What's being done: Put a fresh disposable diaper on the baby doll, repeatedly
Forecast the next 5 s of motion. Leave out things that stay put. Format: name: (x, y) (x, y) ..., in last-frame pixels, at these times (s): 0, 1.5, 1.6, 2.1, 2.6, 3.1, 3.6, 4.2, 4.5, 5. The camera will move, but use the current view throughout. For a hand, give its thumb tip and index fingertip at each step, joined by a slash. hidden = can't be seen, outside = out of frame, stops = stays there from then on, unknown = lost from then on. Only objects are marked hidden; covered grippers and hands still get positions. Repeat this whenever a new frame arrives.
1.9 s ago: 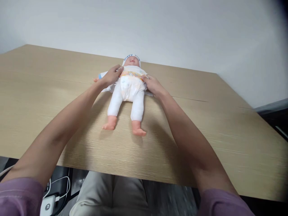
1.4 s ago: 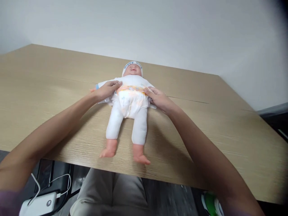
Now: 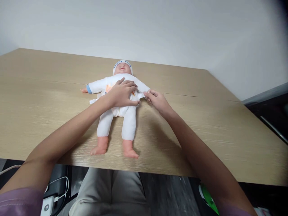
left hand: (139, 103)/(139, 92) (102, 96)/(100, 94) (101, 99)/(98, 96) (99, 93)/(93, 98) (101, 86)/(94, 95) (115, 83)/(108, 92) (110, 83)/(110, 85) (108, 85)/(107, 85) (116, 119)/(112, 123) (117, 114)/(110, 117)
right hand: (141, 91)/(147, 98) (116, 85)/(113, 76) (107, 86)/(105, 77) (107, 87)/(104, 82) (105, 87)/(105, 89) (116, 79)/(116, 89) (110, 85)/(117, 89) (122, 89)/(119, 86) (123, 125)/(124, 126) (123, 115)/(126, 119)

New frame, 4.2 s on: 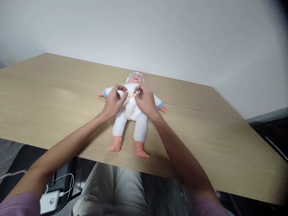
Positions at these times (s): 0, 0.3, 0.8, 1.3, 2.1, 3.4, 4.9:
left hand: (127, 92)/(126, 92) (131, 122)/(125, 126) (130, 118)/(124, 120) (129, 118)/(125, 117) (128, 117)/(125, 116) (132, 114)/(130, 112) (118, 95)/(112, 90)
right hand: (138, 96)/(135, 94) (137, 129)/(137, 129) (135, 120)/(137, 123) (131, 126)/(134, 121) (137, 118)/(141, 118) (138, 116)/(137, 117) (149, 101)/(152, 96)

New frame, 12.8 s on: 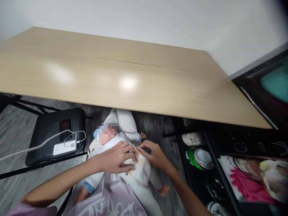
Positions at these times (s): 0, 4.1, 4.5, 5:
baby doll in white outfit: (122, 156) (118, 154) (133, 114) (129, 92)
white disposable diaper with orange print: (139, 166) (125, 134) stops
right hand: (139, 147)/(139, 151) (144, 139)/(135, 130) (155, 106)/(155, 101) (148, 88)/(150, 83)

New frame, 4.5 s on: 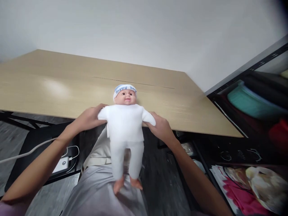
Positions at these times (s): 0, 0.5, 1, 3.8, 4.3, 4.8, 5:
baby doll in white outfit: (126, 129) (123, 107) (120, 89) (122, 74) stops
white disposable diaper with orange print: (103, 151) (103, 151) (103, 151) (103, 151) (103, 151) (123, 144) (128, 172)
left hand: (107, 119)/(108, 108) (106, 100)/(102, 99) (107, 85)/(104, 82) (96, 72)/(95, 75) unknown
right hand: (145, 121)/(145, 116) (139, 104)/(141, 100) (134, 89)/(136, 85) (150, 81)/(148, 81) (139, 143)/(137, 144) unknown

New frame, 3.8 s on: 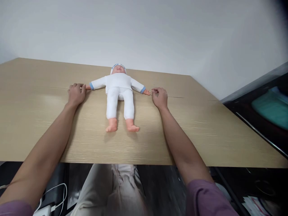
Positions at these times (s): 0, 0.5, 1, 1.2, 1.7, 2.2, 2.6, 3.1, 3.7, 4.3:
white disposable diaper with orange print: (124, 183) (124, 183) (125, 187) outside (122, 186) (121, 189) (121, 175) (119, 166) (125, 170) (122, 121)
right hand: (154, 91)/(152, 91) outside/(150, 212) unknown

